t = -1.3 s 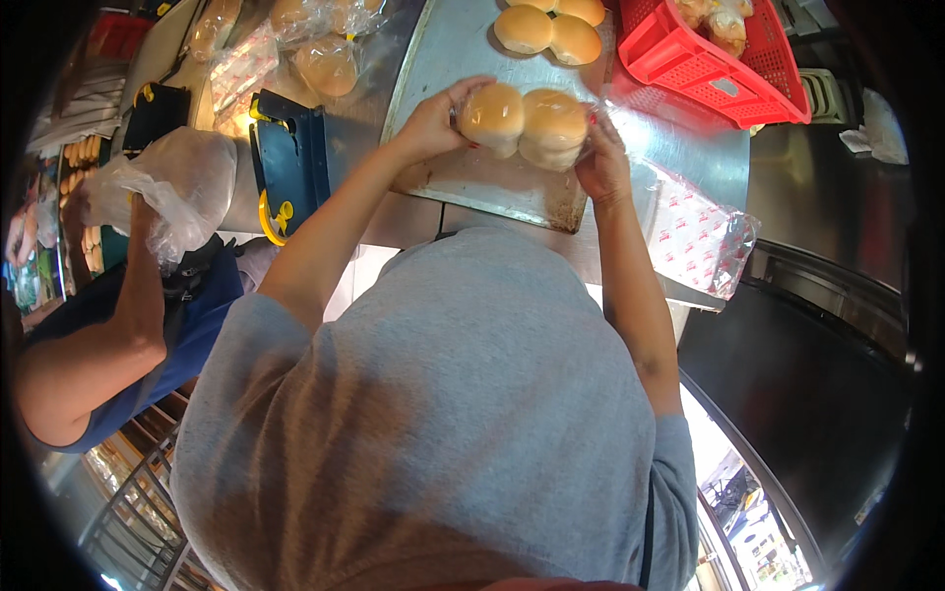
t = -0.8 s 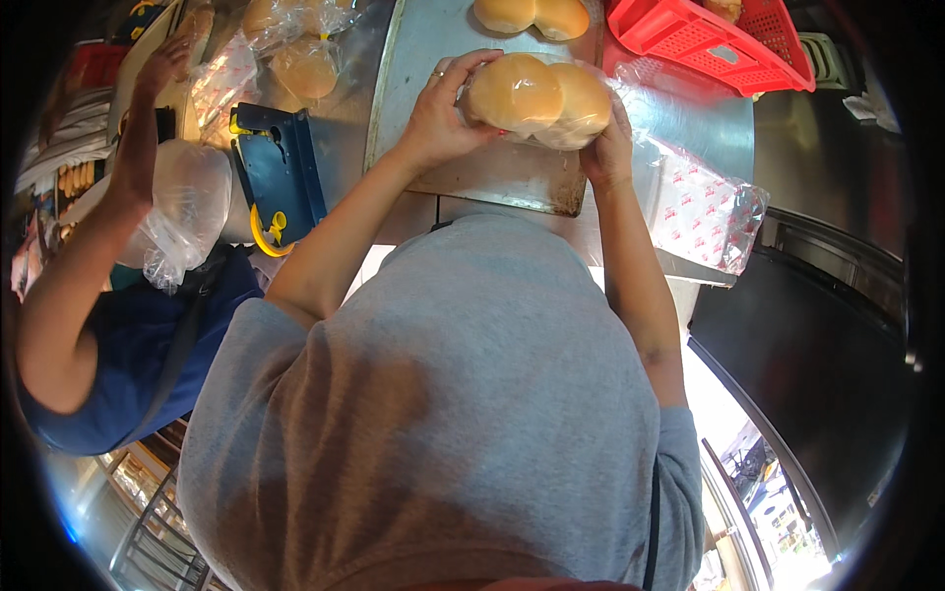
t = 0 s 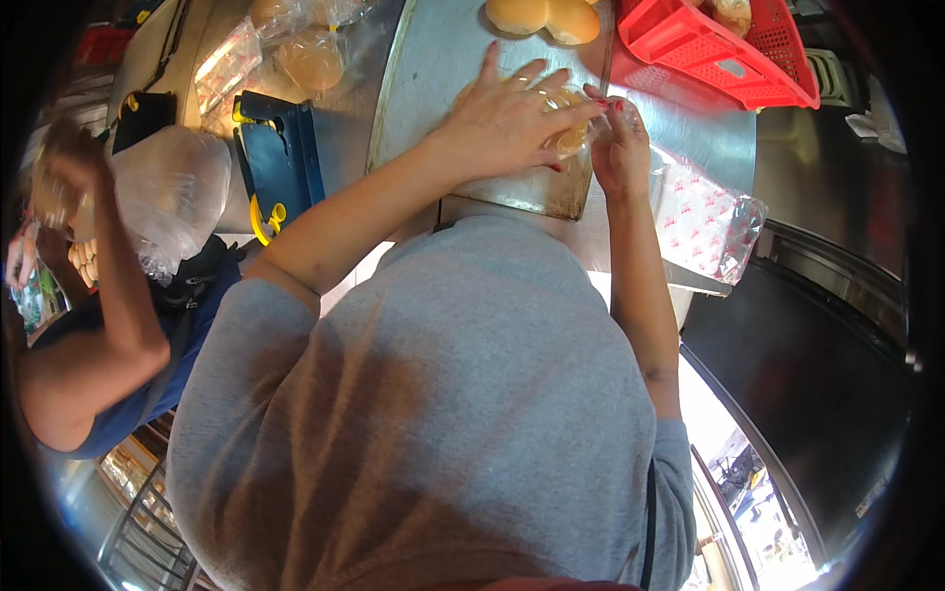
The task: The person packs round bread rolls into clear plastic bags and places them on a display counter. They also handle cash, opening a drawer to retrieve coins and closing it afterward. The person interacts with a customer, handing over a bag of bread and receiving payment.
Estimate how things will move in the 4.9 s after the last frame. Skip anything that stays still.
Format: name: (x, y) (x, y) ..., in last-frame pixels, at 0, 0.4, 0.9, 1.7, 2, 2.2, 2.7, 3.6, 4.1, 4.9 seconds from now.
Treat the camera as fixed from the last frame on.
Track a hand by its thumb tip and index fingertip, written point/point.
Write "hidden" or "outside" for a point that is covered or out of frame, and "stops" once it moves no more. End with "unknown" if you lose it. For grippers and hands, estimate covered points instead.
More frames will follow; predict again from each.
clear plastic bag of bread rolls: (543, 121) (545, 125) (539, 114) (549, 124) (536, 116) (539, 129) (534, 108) (533, 102) (511, 126) (558, 104)
left hand: (557, 160)/(598, 109) (529, 157)/(569, 95) (507, 129)/(557, 80) (518, 144)/(573, 90) (558, 150)/(587, 117) (545, 154)/(573, 114) (576, 117)/(568, 98) (659, 123)/(662, 115) (574, 164)/(597, 115) (535, 162)/(557, 130)
right hand: (619, 103)/(604, 97) (633, 118)/(628, 113) (563, 163)/(569, 90) (570, 167)/(588, 88) (576, 153)/(591, 112) (584, 149)/(593, 137) (578, 91)/(591, 51) (569, 92)/(575, 56) (591, 95)/(565, 87) (618, 61)/(572, 39)

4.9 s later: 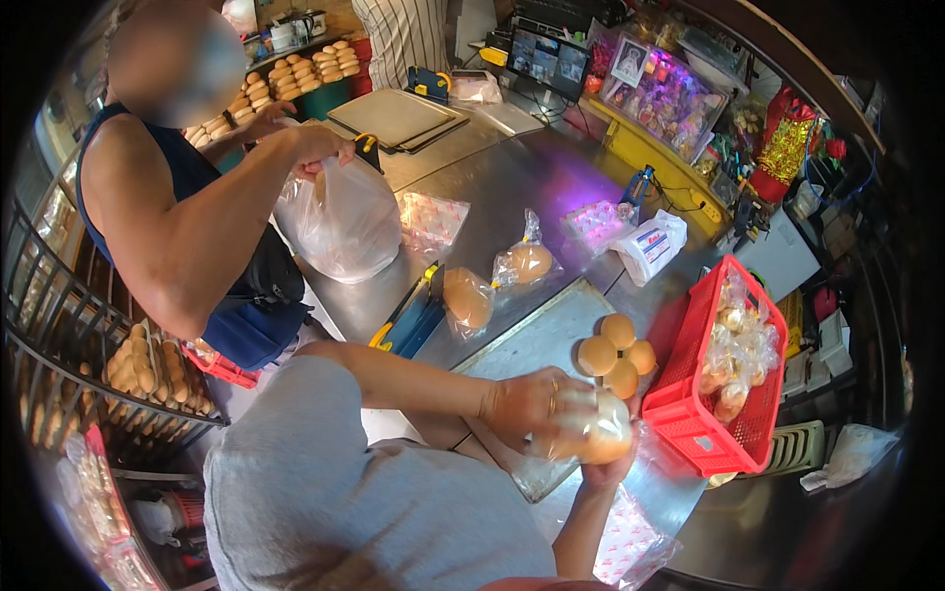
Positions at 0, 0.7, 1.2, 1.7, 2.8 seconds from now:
clear plastic bag of bread rolls: (588, 426) (555, 387) (506, 374) (484, 369) (409, 339)
blue and yellow bag sealer: (412, 315) (412, 315) (440, 319) stops
left hand: (561, 446)/(587, 435) (453, 343)/(452, 304) (453, 330)/(436, 296) (451, 401)/(480, 360) (386, 319)/(392, 321)
right hand: (632, 417)/(617, 393) (615, 386)/(599, 365) (565, 358)/(541, 342) (528, 339)/(502, 333) (457, 323)/(460, 321)

